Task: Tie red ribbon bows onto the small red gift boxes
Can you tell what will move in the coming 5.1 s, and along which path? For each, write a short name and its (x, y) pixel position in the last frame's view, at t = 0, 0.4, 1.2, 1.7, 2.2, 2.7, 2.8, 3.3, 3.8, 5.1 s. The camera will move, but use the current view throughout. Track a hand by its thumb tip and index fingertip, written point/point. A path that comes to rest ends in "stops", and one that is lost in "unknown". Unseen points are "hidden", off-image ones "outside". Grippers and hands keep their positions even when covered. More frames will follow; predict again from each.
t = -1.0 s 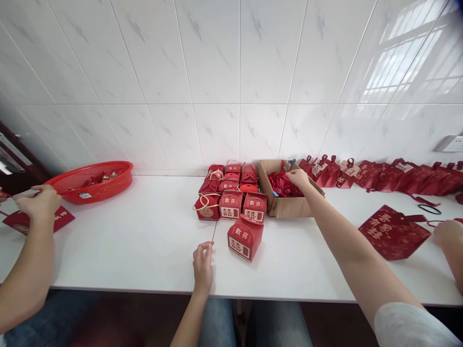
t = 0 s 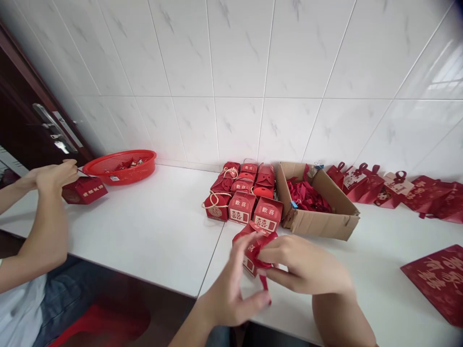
red satin ribbon: (262, 260) (311, 217) (230, 264) (205, 269) (151, 297) (244, 245) (246, 243) (244, 244) (245, 244) (244, 236)
left hand: (267, 292)/(257, 236) (239, 284)/(237, 308) (217, 246)/(219, 254) (175, 245)/(166, 246) (79, 262)/(116, 274) (244, 242)/(243, 254) (246, 242)/(245, 254) (244, 244)/(242, 256) (243, 244)/(241, 256) (247, 232)/(245, 228)
right hand: (265, 271)/(274, 282) (338, 181)/(335, 196) (240, 290)/(253, 289) (239, 296)/(257, 301) (224, 338)/(239, 333) (269, 237)/(265, 245) (264, 241)/(260, 246) (261, 240)/(257, 242) (258, 243)/(254, 242) (252, 227)/(260, 235)

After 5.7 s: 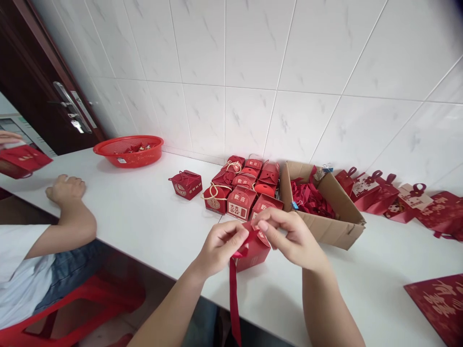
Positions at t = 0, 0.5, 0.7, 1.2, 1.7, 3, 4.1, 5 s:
small red gift box: (250, 248) (253, 248) (249, 251) (242, 258) (242, 260) (239, 256) (245, 249) (245, 249)
red satin ribbon: (234, 275) (235, 274) (232, 278) (229, 290) (230, 291) (246, 247) (245, 240) (235, 236)
left hand: (248, 228)/(243, 246) (247, 221)/(246, 229) (247, 222)/(245, 231) (247, 226)/(246, 233) (244, 225)/(245, 232) (232, 284)/(223, 272) (176, 250)/(174, 262) (173, 248)/(170, 257)
right hand: (258, 225)/(254, 232) (262, 231)/(260, 225) (258, 222)/(253, 219) (256, 229)/(241, 216) (255, 231)/(238, 216) (270, 212)/(261, 209) (344, 189)/(347, 182) (299, 207)/(291, 204)

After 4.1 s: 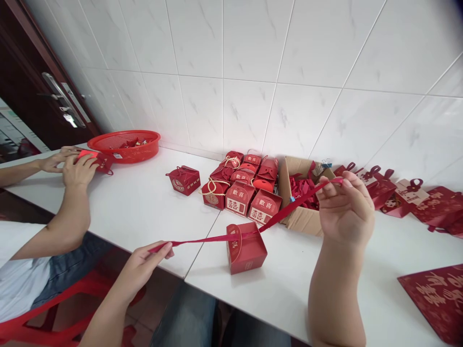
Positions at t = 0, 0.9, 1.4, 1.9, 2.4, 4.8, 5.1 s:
red satin ribbon: (242, 235) (232, 231) (234, 230) (264, 225) (266, 211) (281, 203) (281, 189)
left hand: (173, 246)/(171, 257) (170, 244)/(168, 252) (147, 195)/(157, 197) (252, 158)/(258, 165) (249, 166)/(248, 164) (297, 206)/(303, 202) (277, 186)/(281, 181)
right hand: (342, 184)/(346, 177) (297, 203)/(288, 199) (324, 186)/(322, 180) (336, 185)/(336, 181) (315, 187)/(330, 176) unknown

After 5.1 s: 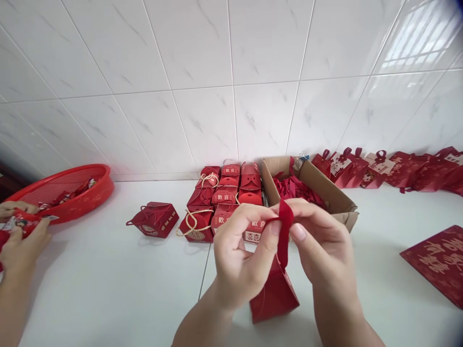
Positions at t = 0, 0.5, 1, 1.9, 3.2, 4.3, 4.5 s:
red satin ribbon: (284, 236) (285, 236) (286, 244) (282, 245) (272, 236) (269, 233) (269, 233)
left hand: (276, 228)/(280, 222) (267, 216)/(268, 211) (250, 205)/(245, 204) (252, 215)/(253, 210) (261, 232)/(253, 237) (258, 221)/(271, 218) (258, 229)/(274, 218)
right hand: (291, 226)/(288, 208) (288, 217)/(285, 214) (298, 215)/(298, 209) (290, 216)/(287, 216) (269, 219)/(262, 230) (274, 227)/(269, 238) (272, 228)/(267, 239)

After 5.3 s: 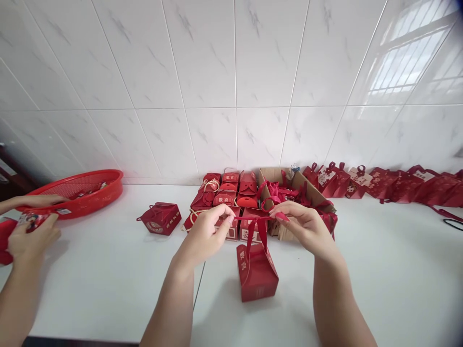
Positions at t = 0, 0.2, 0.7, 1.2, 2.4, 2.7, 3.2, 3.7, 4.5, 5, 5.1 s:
red satin ribbon: (256, 224) (255, 235) (256, 259) (258, 257) (267, 272) (269, 277) (265, 270) (258, 265) (259, 270) (259, 266) (259, 265)
left hand: (233, 217)/(233, 225) (216, 233)/(217, 240) (189, 272)/(193, 276) (190, 273)/(194, 275) (273, 271)/(268, 258) (269, 261)/(270, 263) (247, 252)/(246, 244) (243, 262)/(237, 272) (252, 234)/(248, 225) (254, 262)/(255, 257) (254, 261)/(254, 262)
right hand: (278, 215)/(271, 219) (287, 222)/(282, 225) (317, 269)/(314, 271) (320, 269)/(318, 268) (277, 274)/(270, 270) (268, 269)/(269, 261) (264, 265)/(264, 267) (261, 259)/(260, 259) (254, 263)/(260, 279) (257, 264)/(267, 257) (257, 263)/(265, 255)

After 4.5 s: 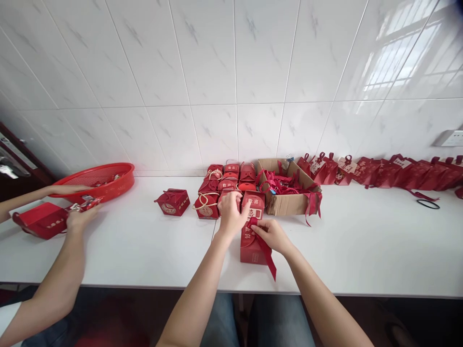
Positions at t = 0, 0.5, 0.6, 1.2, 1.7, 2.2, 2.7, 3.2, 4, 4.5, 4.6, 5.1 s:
left hand: (251, 204)/(247, 198) (252, 224)/(253, 222) (252, 224)/(253, 226) (253, 228)/(252, 223) (250, 229)/(251, 228) (251, 232)/(254, 232) (250, 232)/(255, 233) (250, 232)/(256, 234) (247, 232)/(249, 230) (245, 231)/(252, 227) (245, 232)/(252, 231) (248, 231)/(252, 232)
right hand: (252, 225)/(257, 236) (254, 225)/(262, 221) (255, 225)/(261, 221) (255, 226)/(253, 228) (254, 225)/(253, 233) (258, 228)/(254, 232) (268, 232)/(263, 226) (262, 228)/(257, 221) (266, 238)/(252, 237) (267, 241)/(251, 238) (267, 238)/(256, 234) (265, 242)/(271, 244)

